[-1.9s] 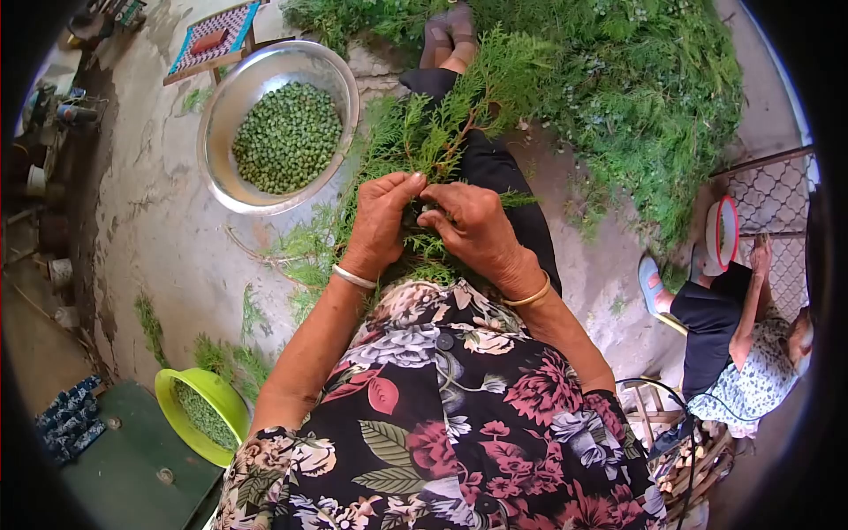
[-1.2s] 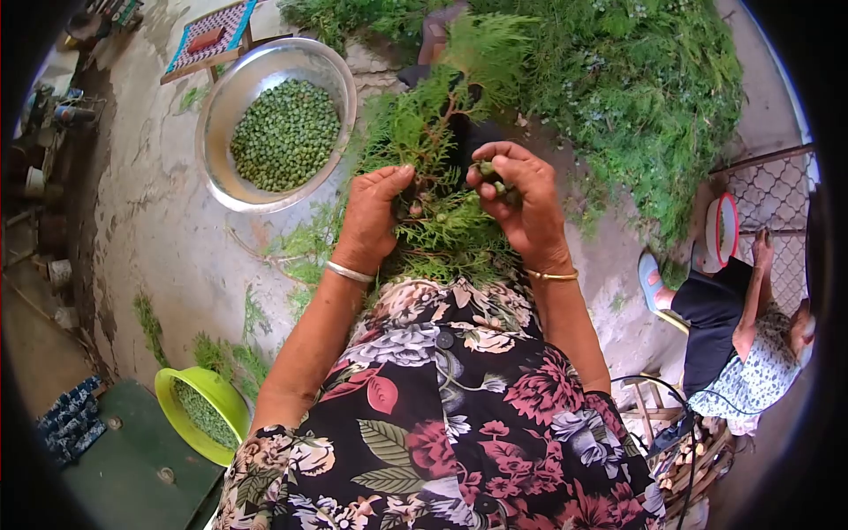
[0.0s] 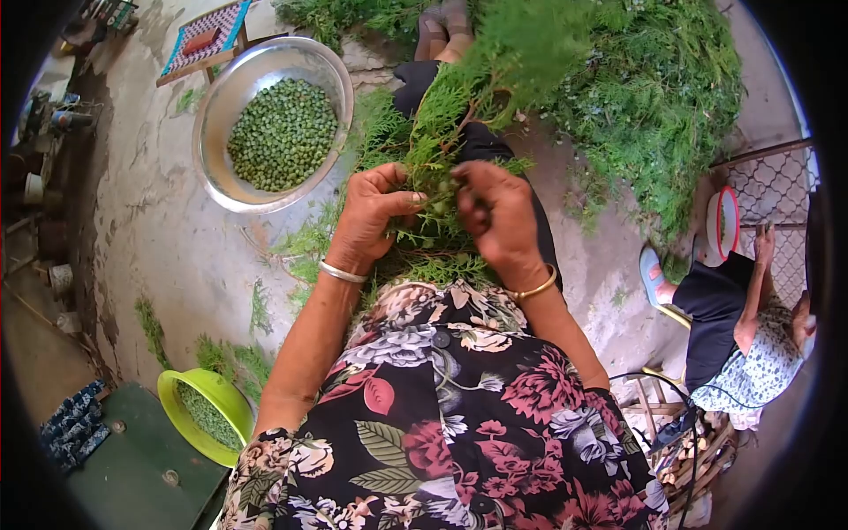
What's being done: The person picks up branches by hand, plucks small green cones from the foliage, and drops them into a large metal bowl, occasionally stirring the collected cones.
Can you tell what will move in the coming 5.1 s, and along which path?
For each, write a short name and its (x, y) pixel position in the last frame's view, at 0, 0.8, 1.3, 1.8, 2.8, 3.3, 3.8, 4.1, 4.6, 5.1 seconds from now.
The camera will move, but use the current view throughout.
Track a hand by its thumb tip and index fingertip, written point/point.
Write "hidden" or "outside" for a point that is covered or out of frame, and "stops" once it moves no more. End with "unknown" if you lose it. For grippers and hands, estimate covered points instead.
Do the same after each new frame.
green cypress branch with forked stem: (429, 162) (434, 163) (426, 162) (422, 160) (413, 163) (415, 163) (403, 170) (411, 164) (405, 150) (422, 152)
handful of small green cones: (481, 210) (491, 188) (489, 194) (459, 207) (480, 203) (493, 193) (165, 178) hidden hidden hidden
left hand: (422, 197)/(421, 184) (425, 207)/(428, 184) (419, 195)/(422, 182) (420, 196)/(423, 183) (418, 197)/(419, 187) (426, 199)/(423, 188) (425, 200)/(422, 196) (410, 184)/(412, 173) (397, 174)/(401, 163) (415, 196)/(416, 172)
right hand: (477, 166)/(464, 173) (452, 175)/(457, 182) (446, 183)/(442, 181) (437, 196)/(435, 181) (436, 193)/(445, 180) (478, 147)/(466, 143) (151, 31)/(199, 11) (421, 148)/(409, 132) (431, 208)/(440, 173) (435, 194)/(441, 180)

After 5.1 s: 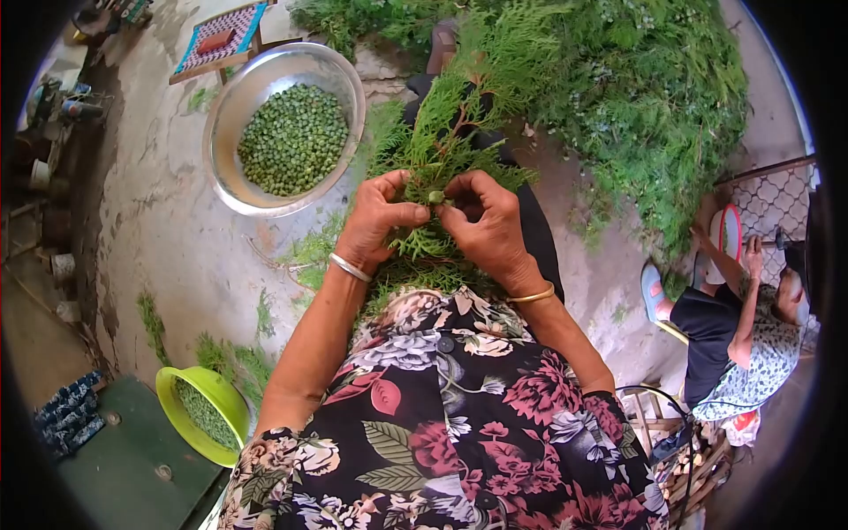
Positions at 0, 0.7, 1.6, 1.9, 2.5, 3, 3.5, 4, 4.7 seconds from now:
green cypress branch with forked stem: (435, 166) (436, 169) (445, 168) (422, 181) (410, 191) (447, 198) (449, 214) (449, 215) (426, 156)
left hand: (426, 209)/(428, 185) (430, 214)/(436, 190) (431, 213)/(440, 191) (409, 171)/(411, 155) (352, 237)/(362, 208) (398, 207)/(403, 199) (427, 220)/(430, 213) (424, 220)/(430, 212) (409, 164)/(412, 162)
right hand: (446, 208)/(453, 194) (454, 194)/(453, 197) (445, 208)/(444, 221) (481, 203)/(467, 202) (434, 231)/(434, 243) (531, 219)/(517, 235) (487, 222)/(486, 217) (477, 223)/(482, 217) (620, 188)/(597, 182)

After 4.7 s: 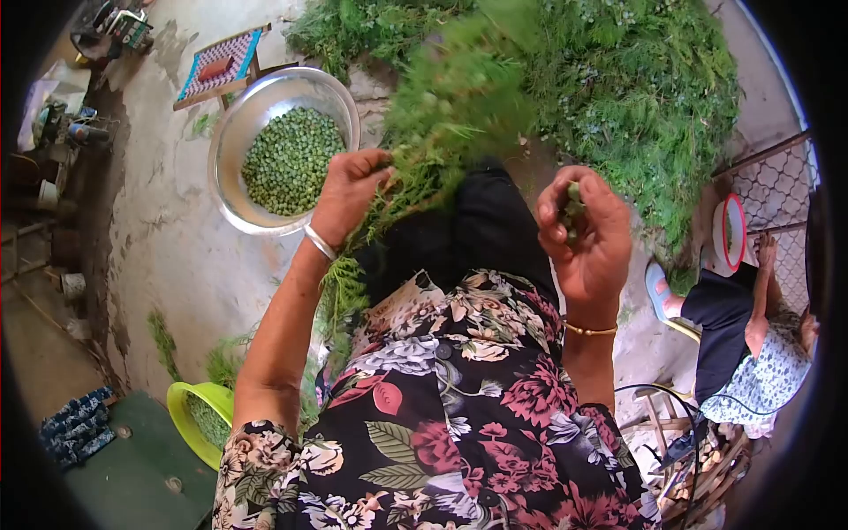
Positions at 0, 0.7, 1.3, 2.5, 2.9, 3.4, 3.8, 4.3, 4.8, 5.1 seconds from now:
green cypress branch with forked stem: (408, 170) (426, 151) (457, 236) (472, 236) (469, 236) (464, 234) (460, 241) (458, 241) (461, 239) (456, 232)
handful of small green cones: (572, 212) hidden hidden hidden (508, 233) (503, 231) (499, 229) (472, 171) (418, 77) hidden
left hand: (393, 178)/(396, 176) (414, 167)/(423, 170) (457, 245)/(464, 248) (459, 233)/(463, 223) (457, 229)/(458, 222) (456, 232)/(459, 228) (460, 234)/(463, 231) (459, 235)/(465, 234) (464, 237)/(469, 237) (457, 233)/(461, 231)
right hand: (587, 181)/(563, 177) (436, 211)/(432, 183) (458, 267)/(452, 252) (505, 214)/(507, 215) (490, 227)/(491, 226) (482, 224)/(481, 224) (474, 217)/(472, 209) (476, 215)/(469, 217) outside/(374, 22) outside/(379, 6)

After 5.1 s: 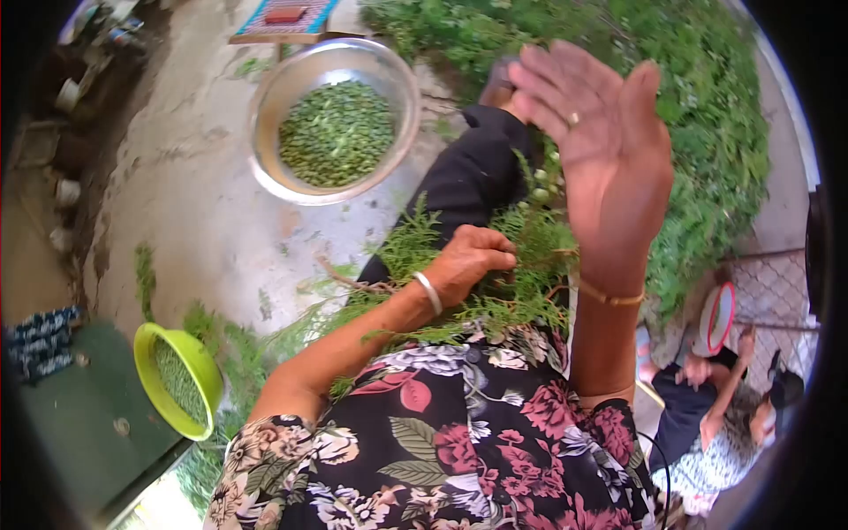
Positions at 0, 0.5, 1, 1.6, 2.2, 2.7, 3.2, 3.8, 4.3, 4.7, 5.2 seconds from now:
green cypress branch with forked stem: (510, 258) (520, 263) (520, 256) (525, 269) (528, 271) (527, 271) (527, 272) (529, 272) (537, 278) stops
left hand: (512, 260)/(514, 259) (512, 265)/(519, 263) (536, 241)/(537, 242) (534, 237)/(530, 253) (526, 238)/(527, 248) (535, 250)/(533, 260) (532, 252)/(534, 260) (532, 262)/(533, 269) (544, 276)/(541, 279) (542, 276)/(539, 279) (544, 288)/(540, 281)
right hand: (639, 65)/(570, 45) (533, 250)/(530, 244) (528, 253)/(526, 250) (539, 243)/(540, 243) (581, 242)/(571, 238) (560, 227)/(556, 233) (570, 257)/(573, 239) (576, 243)/(574, 239) (609, 249)/(607, 247) (582, 262)/(584, 262) (622, 247)/(607, 254)

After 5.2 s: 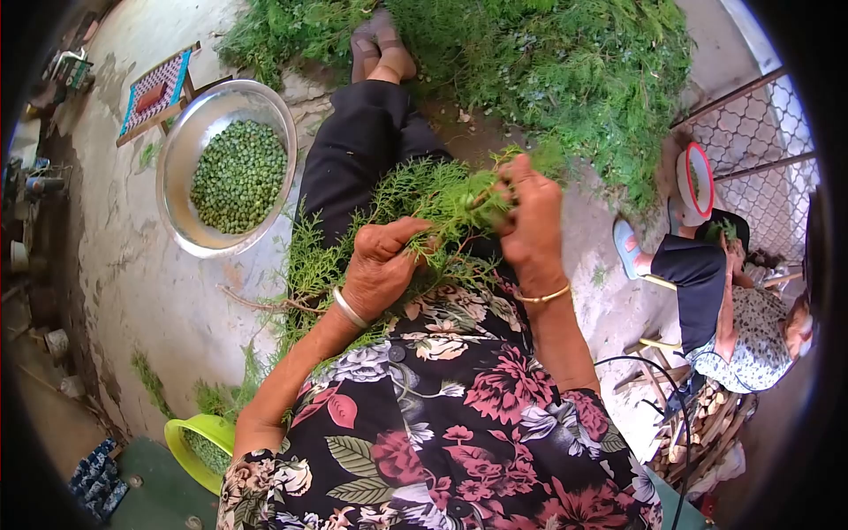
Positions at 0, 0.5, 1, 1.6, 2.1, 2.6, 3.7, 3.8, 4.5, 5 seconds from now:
green cypress branch with forked stem: (432, 236) (430, 233) (424, 229) (383, 254) (250, 129) (109, 245) hidden hidden hidden hidden
handful of small green cones: hidden hidden hidden (536, 201) (544, 208) (473, 152) hidden hidden hidden hidden
left hand: (436, 242)/(432, 236) (431, 247)/(430, 233) (425, 248)/(425, 235) (302, 334)/(303, 286) (212, 256)/(219, 265) (132, 292)/(143, 292) (347, 527)/(330, 528) (317, 485)/(297, 488) (188, 288)/(191, 283) (197, 283)/(200, 280)
right hand: (514, 158)/(500, 173) (475, 211)/(476, 210) (529, 161)/(520, 178) (542, 176)/(527, 185) (550, 183)/(536, 189) (472, 126)/(457, 131) (250, 288)/(266, 283) (263, 276)/(275, 267) (451, 193)/(439, 196) (454, 184)/(442, 187)

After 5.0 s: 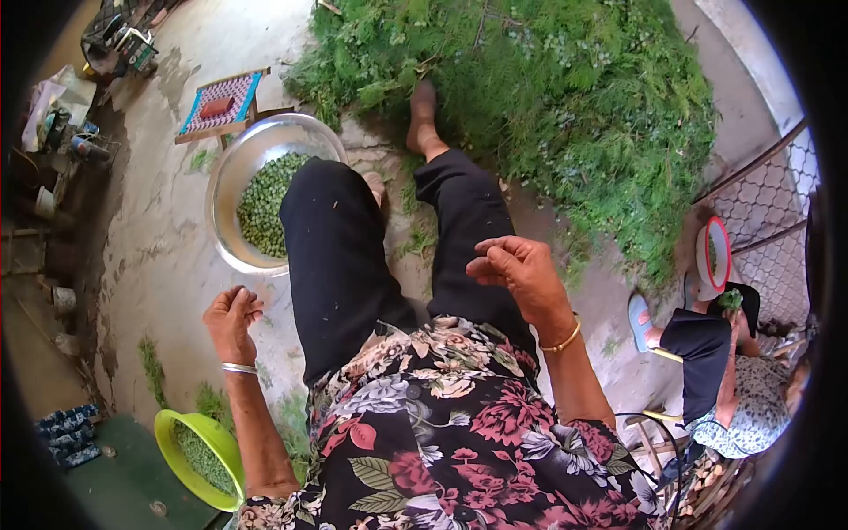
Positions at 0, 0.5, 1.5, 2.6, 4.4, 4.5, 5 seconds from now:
long cypress branch with cone clusters: (474, 56) (474, 56) (474, 56) (509, 31) (598, 6) (583, 3) outside
left hand: (244, 290)/(246, 289) (312, 149)/(306, 145) (454, 135)/(447, 132) (473, 76)/(458, 63) (520, 22)/(514, 7) (481, 23)/(473, 17) (473, 46)/(473, 51)
right hand: (491, 248)/(480, 250) (497, 165)/(491, 170) (571, 93)/(566, 111) (547, 85)/(546, 91) (579, 66)/(572, 67) (590, 56)/(576, 58) (627, 67)/(607, 57)

